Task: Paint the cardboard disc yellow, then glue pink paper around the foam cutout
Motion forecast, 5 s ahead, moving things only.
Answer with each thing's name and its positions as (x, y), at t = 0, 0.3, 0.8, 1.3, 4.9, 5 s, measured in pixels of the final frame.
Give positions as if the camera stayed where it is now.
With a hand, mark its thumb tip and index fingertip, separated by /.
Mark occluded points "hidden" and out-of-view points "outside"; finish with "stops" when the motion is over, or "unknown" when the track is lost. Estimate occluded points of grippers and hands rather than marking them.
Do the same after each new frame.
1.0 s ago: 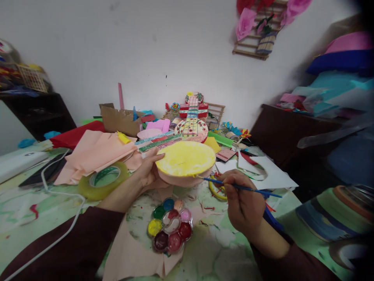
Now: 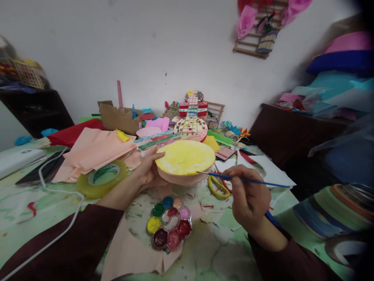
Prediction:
cardboard guitar with yellow disc body: (185, 156) (185, 156) (185, 157) (187, 158) hidden (190, 162)
blue paintbrush: (243, 180) (240, 167) (235, 170) (236, 187) (214, 198) (209, 199)
right hand: (233, 178)/(228, 177) (236, 164)/(234, 166) (231, 166)/(229, 167) (226, 184)/(222, 184) (205, 193)/(197, 192) (203, 196)/(194, 194)

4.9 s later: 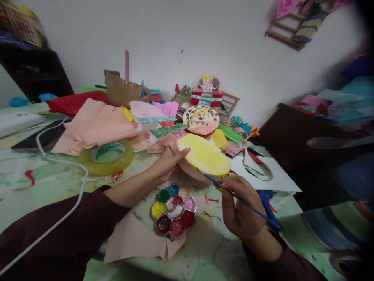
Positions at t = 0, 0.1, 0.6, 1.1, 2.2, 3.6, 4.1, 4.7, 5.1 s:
cardboard guitar with yellow disc body: hidden (202, 154) (202, 154) (201, 153) (204, 147) (205, 154) (207, 160) (209, 157) (211, 159)
blue paintbrush: (238, 198) (233, 198) (220, 207) (228, 209) (279, 209) (306, 162) (265, 156) (259, 154) (258, 153)
right hand: (224, 190)/(219, 189) (222, 193)/(216, 190) (215, 200)/(206, 199) (219, 199)/(212, 197) (258, 199)/(254, 199) (305, 154)/(289, 155) (252, 154)/(238, 152) (248, 158)/(245, 155) (249, 159)/(244, 156)

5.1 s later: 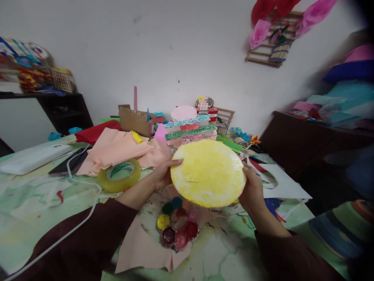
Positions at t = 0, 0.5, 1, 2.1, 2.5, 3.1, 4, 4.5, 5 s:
cardboard guitar with yellow disc body: (207, 170) (200, 151) (194, 145) (195, 157) (194, 155) stops
blue paintbrush: (248, 161) (258, 164) hidden (275, 201) (269, 195) (267, 189) (251, 194) (274, 185) (271, 189)
left hand: (184, 161)/(189, 161) (177, 153)/(181, 148) (173, 150)/(175, 142) (177, 154)/(180, 150) (178, 155)/(179, 150) (177, 155)/(179, 149) (178, 155)/(180, 149) (174, 154)/(177, 148) (174, 155)/(178, 150)
right hand: (240, 167)/(237, 165) (292, 171)/(268, 163) unknown

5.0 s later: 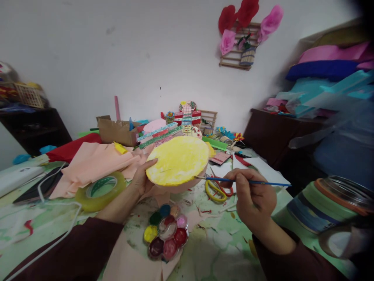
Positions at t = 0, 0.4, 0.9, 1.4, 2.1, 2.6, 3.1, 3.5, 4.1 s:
cardboard guitar with yellow disc body: (177, 159) (177, 159) (176, 162) (176, 163) (177, 164) (177, 164) (176, 167) (179, 170) (176, 163)
blue paintbrush: (242, 181) (248, 178) (250, 176) (248, 174) (251, 175) (254, 168) (270, 161) (263, 185) (188, 229)
left hand: (159, 161)/(163, 156) (159, 161)/(162, 155) (159, 162)/(163, 158) (159, 163)/(164, 160) (161, 164)/(166, 161) (161, 165)/(166, 161) (159, 166)/(165, 164) (163, 168)/(168, 162) (159, 163)/(159, 153)
right hand: (236, 174)/(228, 181) (243, 170)/(235, 179) (247, 166)/(237, 175) (247, 164)/(239, 176) (249, 164)/(240, 174) (251, 161)/(241, 171) (272, 153)/(261, 160) (263, 177)/(250, 185) (179, 231)/(175, 236)

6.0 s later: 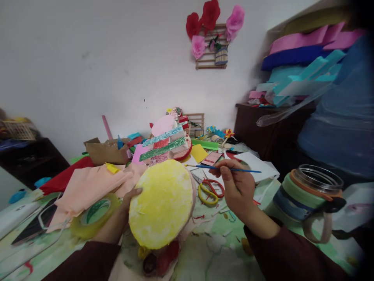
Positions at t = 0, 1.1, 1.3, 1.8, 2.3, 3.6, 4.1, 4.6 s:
cardboard guitar with yellow disc body: (161, 199) (162, 179) (162, 179) (163, 178) (163, 178) hidden (162, 187) (162, 186)
blue paintbrush: (226, 169) (213, 167) (212, 168) (211, 175) (211, 174) (216, 171) (221, 166) (210, 178)
left hand: (145, 190)/(155, 181) (145, 180)/(153, 176) stops
right hand: (221, 166)/(215, 169) (219, 157)/(218, 164) (217, 160)/(216, 165) (212, 165)/(213, 172) (211, 166)/(211, 173) (218, 163)/(217, 168) (224, 157)/(222, 163) (211, 168)/(211, 175)

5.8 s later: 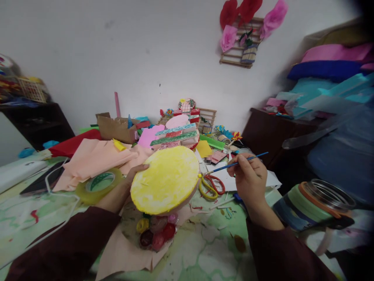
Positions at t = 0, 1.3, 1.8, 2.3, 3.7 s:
cardboard guitar with yellow disc body: (165, 176) (167, 198) hidden hidden (166, 196)
blue paintbrush: (234, 164) (232, 169) (234, 169) (229, 170) (228, 175)
right hand: (239, 156)/(236, 161) (229, 168)/(222, 169) (230, 168)/(223, 169) (226, 168)/(219, 171) (221, 173)/(215, 175)

